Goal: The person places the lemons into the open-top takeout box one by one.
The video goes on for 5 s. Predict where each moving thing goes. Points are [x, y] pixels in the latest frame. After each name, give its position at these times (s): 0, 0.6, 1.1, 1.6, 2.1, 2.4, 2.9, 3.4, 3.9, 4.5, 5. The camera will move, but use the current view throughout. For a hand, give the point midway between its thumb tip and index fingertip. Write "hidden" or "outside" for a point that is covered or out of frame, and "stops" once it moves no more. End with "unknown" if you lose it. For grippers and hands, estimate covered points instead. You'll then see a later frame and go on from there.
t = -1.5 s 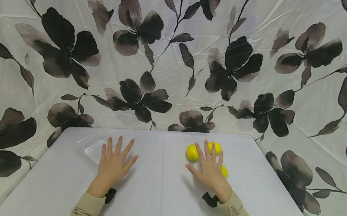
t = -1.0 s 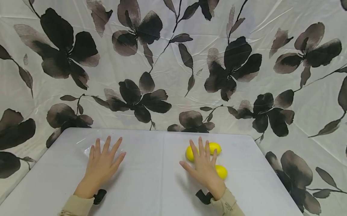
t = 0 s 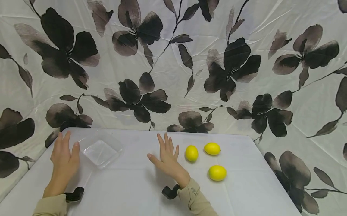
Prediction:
clear plastic takeout box: [100, 150] [100, 150] [100, 150] [102, 149] [102, 151] [104, 151] [113, 155] [127, 157] [139, 160] [157, 162] [162, 163]
left hand: [69, 137] [59, 140] [64, 140] [71, 140] [76, 140] [79, 141] [90, 141] [104, 141] [120, 146] [139, 149] [143, 150]
right hand: [149, 143] [132, 143] [124, 148] [120, 151] [117, 155] [119, 156] [128, 160] [144, 161] [154, 171] [173, 175] [184, 171]

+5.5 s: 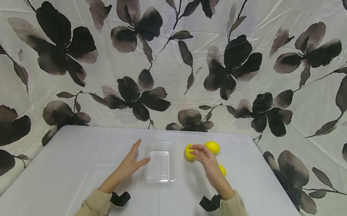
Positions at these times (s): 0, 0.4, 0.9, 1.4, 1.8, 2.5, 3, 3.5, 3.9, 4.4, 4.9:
yellow lemon: [190, 152] [190, 152] [190, 152] [190, 151] [190, 151] [187, 142] [177, 140] [163, 143] [160, 150] [157, 153] [156, 153]
left hand: [141, 148] [142, 158] [151, 164] [151, 163] unknown
right hand: [188, 147] [189, 136] [184, 147] [184, 148] [183, 148] [180, 139] [171, 136] [157, 140] [154, 147] [152, 149] [151, 150]

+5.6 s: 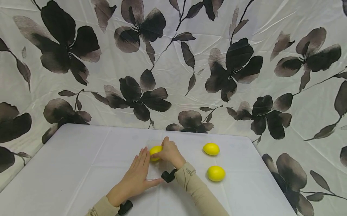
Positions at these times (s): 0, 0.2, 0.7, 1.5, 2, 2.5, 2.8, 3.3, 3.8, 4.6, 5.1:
yellow lemon: [216, 173] [216, 173] [216, 173] [216, 173] [216, 173] [216, 172] [217, 172] [217, 172] [218, 169] [216, 167] [212, 161]
right hand: [152, 150] [153, 150] [157, 146] [185, 144] [205, 152] [207, 166] [206, 167] [207, 166] [211, 166] [210, 164] [206, 159]

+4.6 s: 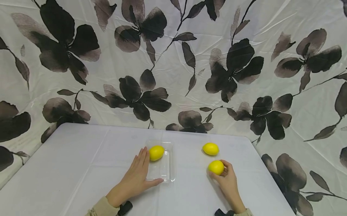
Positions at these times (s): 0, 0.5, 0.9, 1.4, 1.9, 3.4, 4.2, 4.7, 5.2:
yellow lemon: [216, 167] [212, 162] [206, 155] [192, 150] [180, 148] [165, 157] [163, 162] stops
right hand: [209, 165] [206, 159] [199, 152] [186, 147] [173, 145] [161, 158] [159, 163] stops

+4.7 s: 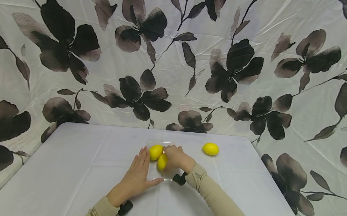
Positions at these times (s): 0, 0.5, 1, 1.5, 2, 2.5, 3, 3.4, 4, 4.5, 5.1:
right hand: [158, 160] [158, 161] [158, 164] [157, 164] [159, 157] [172, 142] [190, 139] [201, 138] [205, 143] [206, 147] [205, 149]

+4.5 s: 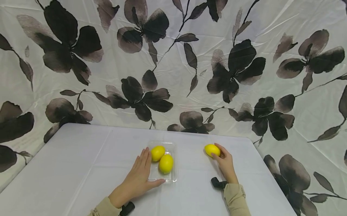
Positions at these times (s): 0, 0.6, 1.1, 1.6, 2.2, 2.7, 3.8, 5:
yellow lemon: [213, 151] [212, 151] [211, 153] [204, 150] [190, 148] [174, 151] [158, 166] [157, 170]
right hand: [207, 148] [206, 150] [205, 151] [199, 150] [185, 147] [169, 150] [151, 166] [151, 169]

